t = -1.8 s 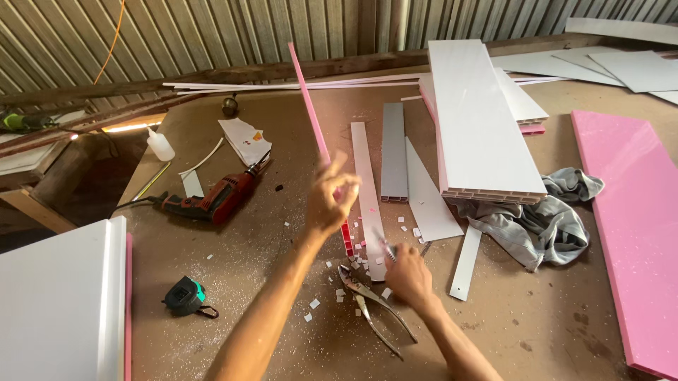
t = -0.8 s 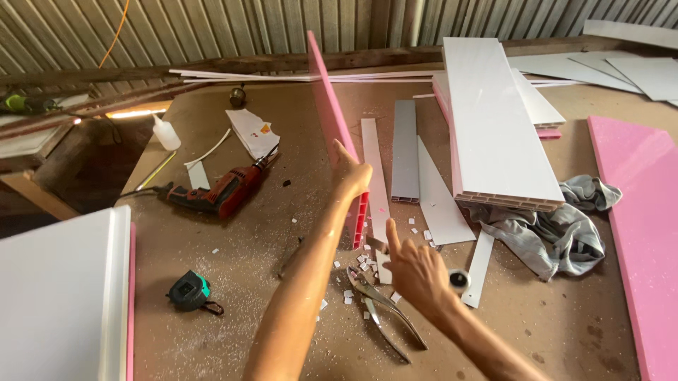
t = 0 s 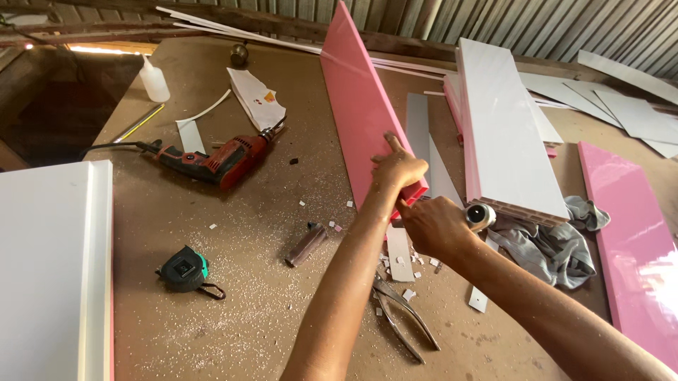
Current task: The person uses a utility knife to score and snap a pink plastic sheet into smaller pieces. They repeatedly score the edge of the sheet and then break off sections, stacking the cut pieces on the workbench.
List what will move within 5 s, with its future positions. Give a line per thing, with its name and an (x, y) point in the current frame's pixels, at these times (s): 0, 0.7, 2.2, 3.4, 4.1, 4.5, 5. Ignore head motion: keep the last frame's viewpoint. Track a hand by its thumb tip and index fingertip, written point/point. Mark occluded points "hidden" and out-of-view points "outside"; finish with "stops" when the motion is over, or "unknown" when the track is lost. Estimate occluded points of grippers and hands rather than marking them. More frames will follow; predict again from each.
pink hollow plastic panel: (364, 111) (359, 117) (353, 118) stops
silver and black utility knife: (466, 216) (451, 199) (456, 207) (455, 204) (450, 204) (449, 204) (455, 206)
right hand: (424, 228)/(410, 202) (406, 223)/(412, 216) (411, 220)/(422, 222) (406, 218)/(412, 217) (397, 217)/(405, 209) (397, 220)/(404, 211) (405, 229)/(409, 218)

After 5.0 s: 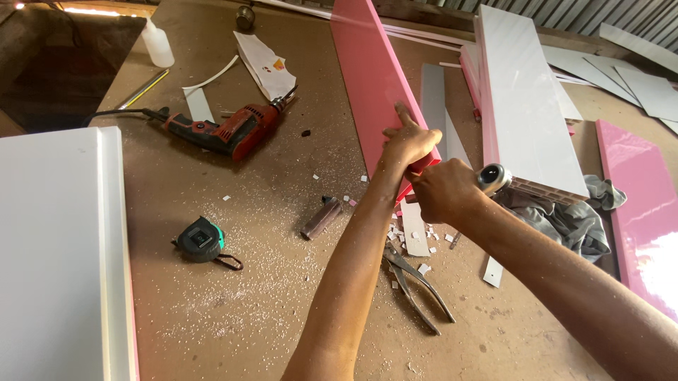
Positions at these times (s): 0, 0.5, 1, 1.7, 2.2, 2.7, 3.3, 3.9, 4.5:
pink hollow plastic panel: (376, 89) (376, 88) (375, 88) (371, 87) (383, 87) (386, 89) (358, 96) (378, 98) (412, 92)
silver and black utility knife: (480, 180) (475, 175) (466, 178) (493, 204) (487, 254) (436, 279) (427, 264) (411, 259) (398, 243)
left hand: (442, 138)/(394, 107) (440, 137)/(392, 108) (442, 135)/(394, 107) (434, 137)/(389, 106) (444, 141)/(393, 111) (428, 139)/(389, 107) (372, 144)/(357, 142) (395, 143)/(372, 140) (431, 121)/(416, 153)
right hand: (426, 202)/(430, 191) (426, 194)/(434, 195) (427, 198)/(432, 200) (442, 211)/(416, 174) (428, 236)/(449, 212) (407, 252)/(413, 259) (411, 233)/(397, 208) (417, 214)/(406, 198) (409, 206)/(399, 184)

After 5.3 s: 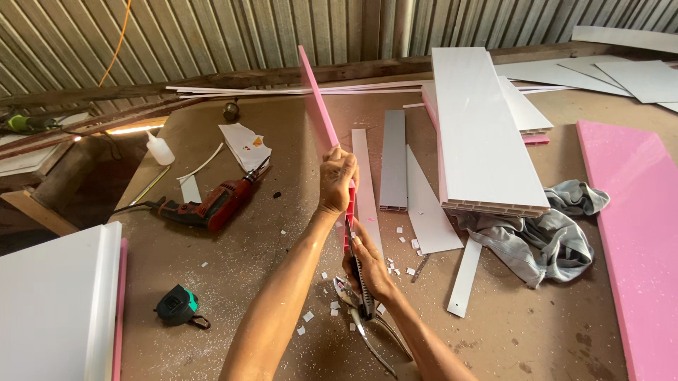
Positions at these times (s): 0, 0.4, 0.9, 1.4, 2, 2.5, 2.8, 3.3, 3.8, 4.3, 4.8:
pink hollow plastic panel: (329, 144) (329, 144) (330, 146) (334, 147) (329, 148) (323, 147) (322, 146) (321, 146) (321, 148) (313, 149) (313, 149)
silver and black utility knife: (358, 272) (361, 273) (361, 274) (359, 274) (363, 290) (367, 292) (359, 283) (365, 292) (371, 279) stops
left hand: (352, 154)/(356, 187) (357, 159)/(360, 190) (357, 158)/(362, 192) (350, 154)/(360, 190) (340, 152)/(351, 189) (330, 148)/(342, 184) (328, 149)/(340, 185) (333, 151)/(344, 184) (359, 157)/(362, 184) (371, 158)/(369, 185) (373, 160)/(369, 186)
right hand: (357, 241)/(351, 219) (360, 241)/(350, 220) (359, 240)/(349, 220) (358, 240)/(351, 220) (350, 244)/(350, 219) (356, 243)/(351, 219) (353, 246)/(346, 220) (353, 244)/(348, 223) (368, 243)/(361, 223) stops

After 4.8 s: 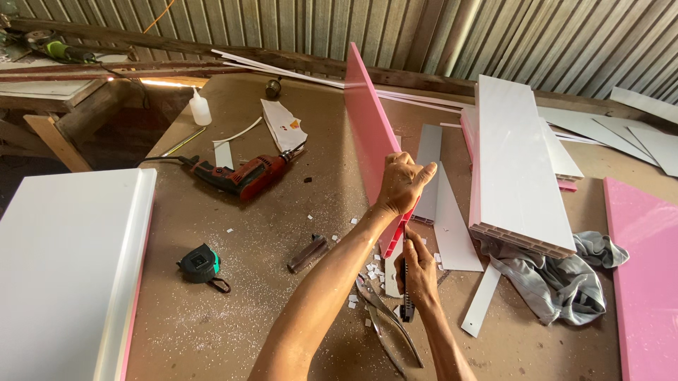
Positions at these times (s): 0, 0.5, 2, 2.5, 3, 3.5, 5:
pink hollow plastic panel: (376, 143) (376, 142) (382, 153) (377, 154) (372, 155) (352, 157) (366, 163)
silver and black utility knife: (406, 278) (406, 277) (392, 303) (452, 309) (456, 306) stops
left hand: (434, 167)/(420, 191) (438, 167)/(423, 191) (410, 181)/(403, 211) (403, 197)/(378, 151) (384, 196)/(377, 178) (330, 177)/(321, 169) (362, 201)/(354, 189)
right hand: (409, 243)/(401, 229) (410, 241)/(402, 230) (388, 256)/(387, 239) (422, 287)/(420, 275) (425, 288)/(438, 272) (426, 283)/(440, 272) (373, 335)/(388, 300)

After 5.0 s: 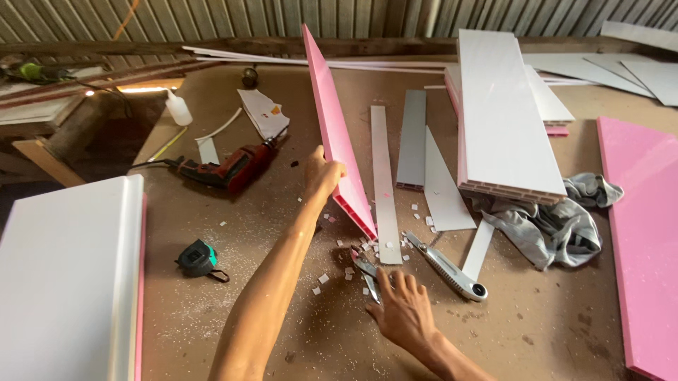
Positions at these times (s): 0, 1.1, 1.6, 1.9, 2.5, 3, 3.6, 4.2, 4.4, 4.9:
pink hollow plastic panel: (336, 138) (355, 133) (354, 132) (359, 128) stops
silver and black utility knife: (447, 269) (440, 286) (390, 268) (386, 260) stops
left hand: (338, 177)/(329, 166) (371, 166)/(351, 139) (373, 163)/(354, 143) (382, 162)/(359, 137) (380, 157)/(360, 140) (375, 157)/(358, 140) (375, 156)/(359, 140) (378, 155)/(365, 142) stops
right hand: (367, 304)/(379, 269) (421, 265)/(422, 259) (385, 236)/(382, 216) (385, 226)/(380, 210) stops

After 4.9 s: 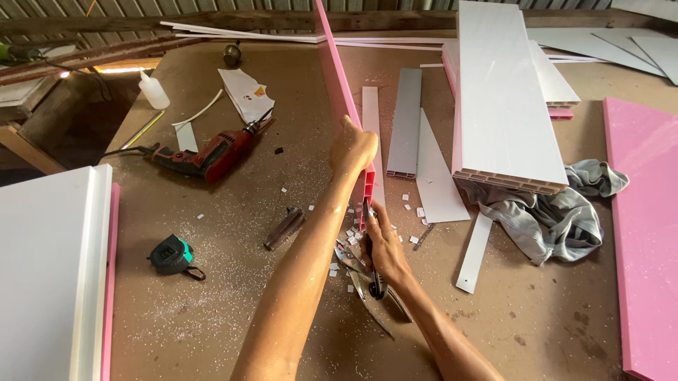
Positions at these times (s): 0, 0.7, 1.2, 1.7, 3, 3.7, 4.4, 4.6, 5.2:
silver and black utility knife: (371, 254) (388, 261) (392, 259) (395, 271) (379, 258) (438, 280) (406, 253) (406, 253) hidden
left hand: (366, 141)/(351, 126) (368, 140)/(350, 124) (372, 142)/(355, 127) (383, 142)/(363, 126) (374, 141)/(355, 126) (376, 156)/(346, 126) (360, 216)/(360, 207) (364, 211)/(362, 209) (354, 213)/(351, 222)
right hand: (375, 220)/(367, 204) (376, 225)/(373, 205) (380, 225)/(378, 207) (382, 236)/(382, 215) (372, 220)/(371, 206) (402, 255)/(409, 233) (353, 159)/(346, 148) (352, 159)/(346, 146) (354, 161)/(346, 141)

